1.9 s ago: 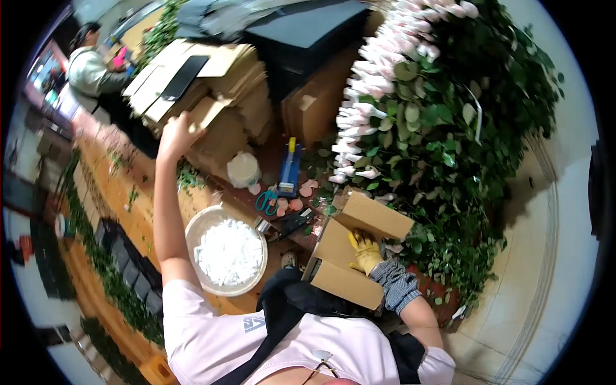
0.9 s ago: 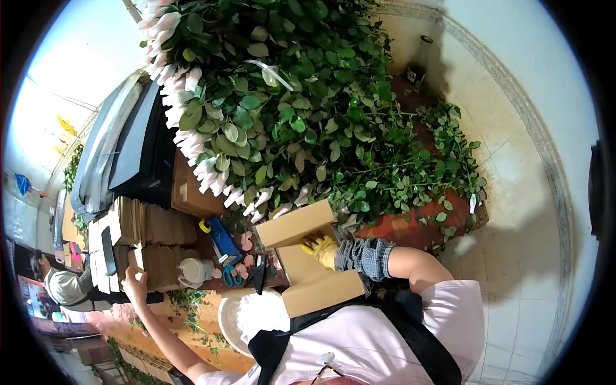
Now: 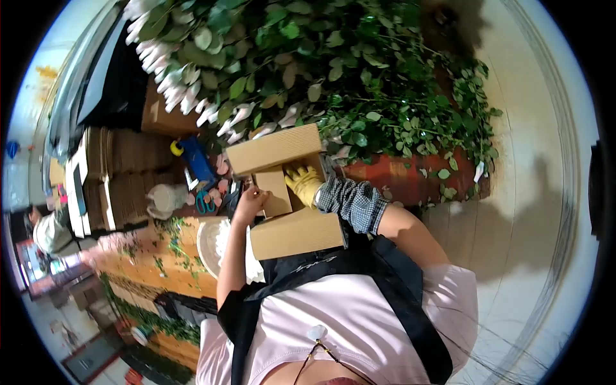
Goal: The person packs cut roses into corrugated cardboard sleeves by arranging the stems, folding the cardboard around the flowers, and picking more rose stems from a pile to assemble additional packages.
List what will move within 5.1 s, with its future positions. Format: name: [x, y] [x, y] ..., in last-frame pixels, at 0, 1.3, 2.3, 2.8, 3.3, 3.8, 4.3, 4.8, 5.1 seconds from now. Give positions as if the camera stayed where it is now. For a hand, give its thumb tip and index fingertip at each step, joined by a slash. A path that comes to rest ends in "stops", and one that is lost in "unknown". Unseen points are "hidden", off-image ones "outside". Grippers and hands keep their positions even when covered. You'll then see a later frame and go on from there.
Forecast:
long-stemmed pink rose: hidden hidden [305, 70] [295, 79] [331, 187] [328, 195] stops
left hand: [266, 191]/[264, 194] [285, 210]/[285, 201] [290, 203]/[288, 196] [290, 204]/[288, 196] [270, 192]/[282, 197] [281, 214]/[284, 203] stops
right hand: [294, 191]/[285, 174] [292, 211]/[277, 199] [310, 58]/[308, 53] [319, 78]/[309, 68] [390, 174]/[375, 171] [346, 133]/[342, 102] [332, 30]/[330, 24] [359, 65]/[355, 52] [304, 77]/[298, 57]

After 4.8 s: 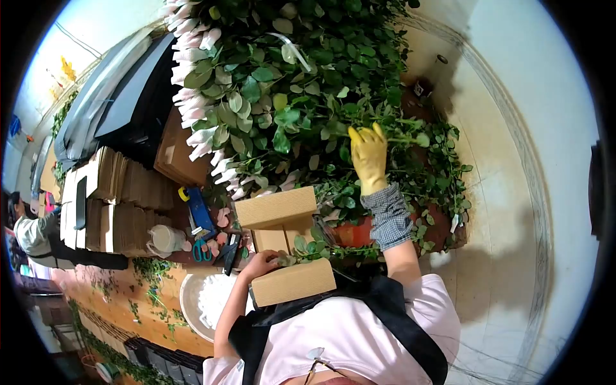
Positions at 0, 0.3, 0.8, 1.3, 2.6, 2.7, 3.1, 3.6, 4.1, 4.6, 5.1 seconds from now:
long-stemmed pink rose: hidden [330, 126] [320, 115] [340, 129] [328, 241] [327, 240] [324, 242] [321, 244] stops
long-stemmed pink rose: hidden hidden hidden [345, 164] [359, 138] [351, 142] [322, 204] [325, 236] [332, 184] [315, 230] [372, 146]
long-stemmed pink rose: hidden hidden hidden [345, 176] [355, 160] [350, 151] [319, 223] [322, 247] [331, 200] [317, 239] [317, 241]
left hand: [278, 265]/[278, 255] [279, 265]/[279, 255] [279, 265]/[278, 255] [280, 265]/[278, 256] [275, 265]/[278, 250] [274, 262]/[279, 249] [274, 258]/[276, 248] [282, 263]/[281, 247] [278, 257]/[278, 247] [277, 263]/[274, 247] [274, 250]/[273, 237]
right hand: [354, 140]/[352, 129] [314, 147]/[311, 131] [368, 112]/[361, 106] [402, 145]/[402, 136] [387, 144]/[387, 137] [386, 153]/[386, 148] [345, 226]/[344, 221] [341, 237]/[339, 238] [364, 215]/[361, 212] [343, 221]/[340, 221] [400, 171]/[402, 158]

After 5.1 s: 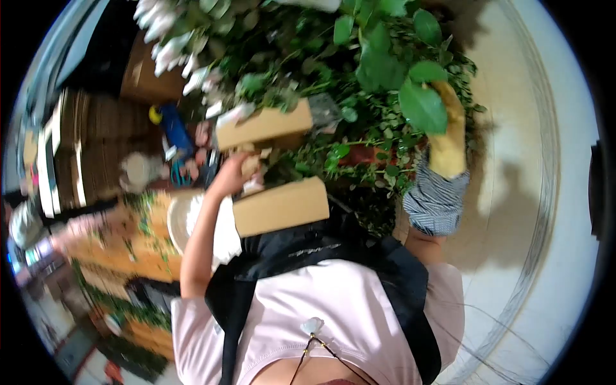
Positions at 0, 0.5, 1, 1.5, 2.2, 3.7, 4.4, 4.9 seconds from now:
long-stemmed pink rose: [395, 48] [300, 148] [295, 156] [314, 150] hidden hidden hidden hidden
long-stemmed pink rose: [308, 159] [300, 164] [294, 169] [314, 163] hidden hidden hidden hidden
long-stemmed pink rose: hidden hidden hidden [304, 92] [315, 151] [307, 151] [306, 152] [310, 158]
long-stemmed pink rose: hidden hidden hidden hidden hidden [322, 79] [297, 35] [277, 58]
left hand: [257, 169]/[256, 154] [264, 180]/[262, 167] [263, 179]/[262, 171] [265, 177]/[261, 154] stops
right hand: [423, 90]/[427, 75] [338, 142]/[333, 138] [339, 156]/[331, 153] [367, 80]/[368, 60] [354, 148]/[353, 149] [355, 71]/[353, 71] [328, 28]/[319, 25] [317, 22]/[305, 21]

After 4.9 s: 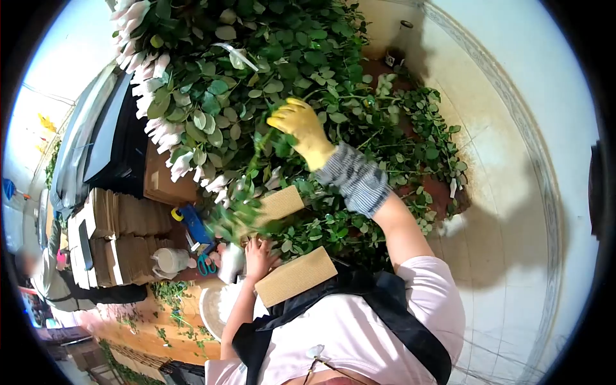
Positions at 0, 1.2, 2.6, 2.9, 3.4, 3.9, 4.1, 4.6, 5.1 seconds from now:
long-stemmed pink rose: [262, 159] [325, 163] [311, 174] [311, 174] [311, 174] [311, 174] [311, 174] [311, 174] hidden
long-stemmed pink rose: hidden hidden outside outside outside outside outside outside [326, 117]
right hand: [282, 123]/[273, 124] [348, 166]/[344, 158] outside outside outside [438, 52]/[441, 46] [439, 88]/[438, 81] [466, 128]/[468, 119] [442, 199]/[438, 192]

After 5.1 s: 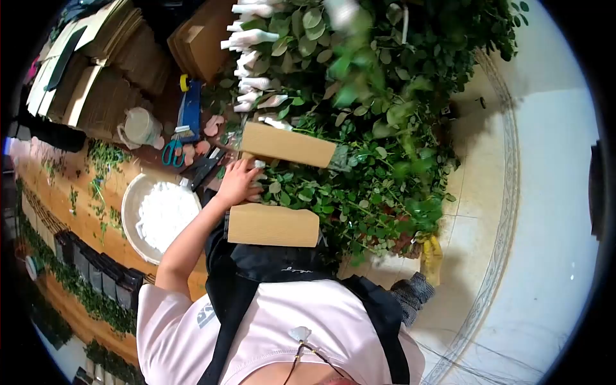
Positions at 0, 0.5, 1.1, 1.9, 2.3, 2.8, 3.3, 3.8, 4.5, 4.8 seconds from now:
long-stemmed pink rose: [390, 111] [330, 141] [347, 124] [289, 184] [320, 191] [304, 180] [290, 172] stops
white mesh bud sleeve: hidden hidden hidden hidden [250, 196] [249, 196] [249, 196] [223, 186] hidden hidden
white mesh bud sleeve: hidden hidden hidden hidden [251, 185] [251, 185] [251, 185] [244, 182] [207, 169] hidden
white mesh bud sleeve: [341, 12] [265, 99] [299, 90] [229, 158] [267, 155] [254, 157] stops
left hand: [258, 190]/[259, 170] [259, 189]/[259, 170] [259, 188]/[260, 169] [252, 152]/[252, 152] [254, 182]/[256, 164] [255, 190]/[259, 172] [237, 183]/[229, 193] [211, 183]/[213, 188] [207, 170]/[205, 173] [250, 172]/[236, 175]
right hand: [425, 242]/[424, 235] [396, 216]/[409, 202] [377, 157]/[380, 151] [312, 204]/[312, 187] [357, 214]/[351, 200] [337, 190]/[335, 182] [276, 196]/[268, 181] [268, 198]/[270, 196] [268, 185]/[272, 184] [269, 184]/[275, 177]

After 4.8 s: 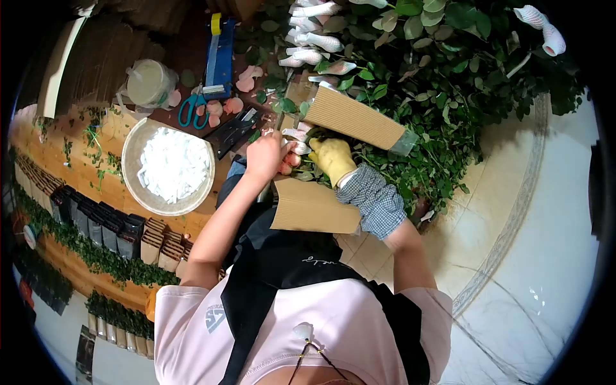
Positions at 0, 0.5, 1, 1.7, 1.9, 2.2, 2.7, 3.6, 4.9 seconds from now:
white mesh bud sleeve: [298, 147] [277, 137] hidden hidden hidden hidden hidden hidden hidden
left hand: [293, 145]/[276, 145] [283, 140]/[272, 138] [291, 135]/[281, 130] [210, 157]/[204, 151] [281, 154]/[277, 149] [291, 162]/[288, 142] [303, 155]/[296, 149] [193, 193]/[186, 187] [223, 179]/[218, 171]
right hand: [310, 155]/[316, 147] [315, 147]/[325, 144] [315, 142]/[326, 139] [320, 147]/[325, 140] [307, 153]/[312, 144] [310, 163]/[307, 150] [310, 154]/[313, 151] [494, 122]/[506, 101] [501, 94]/[501, 86]

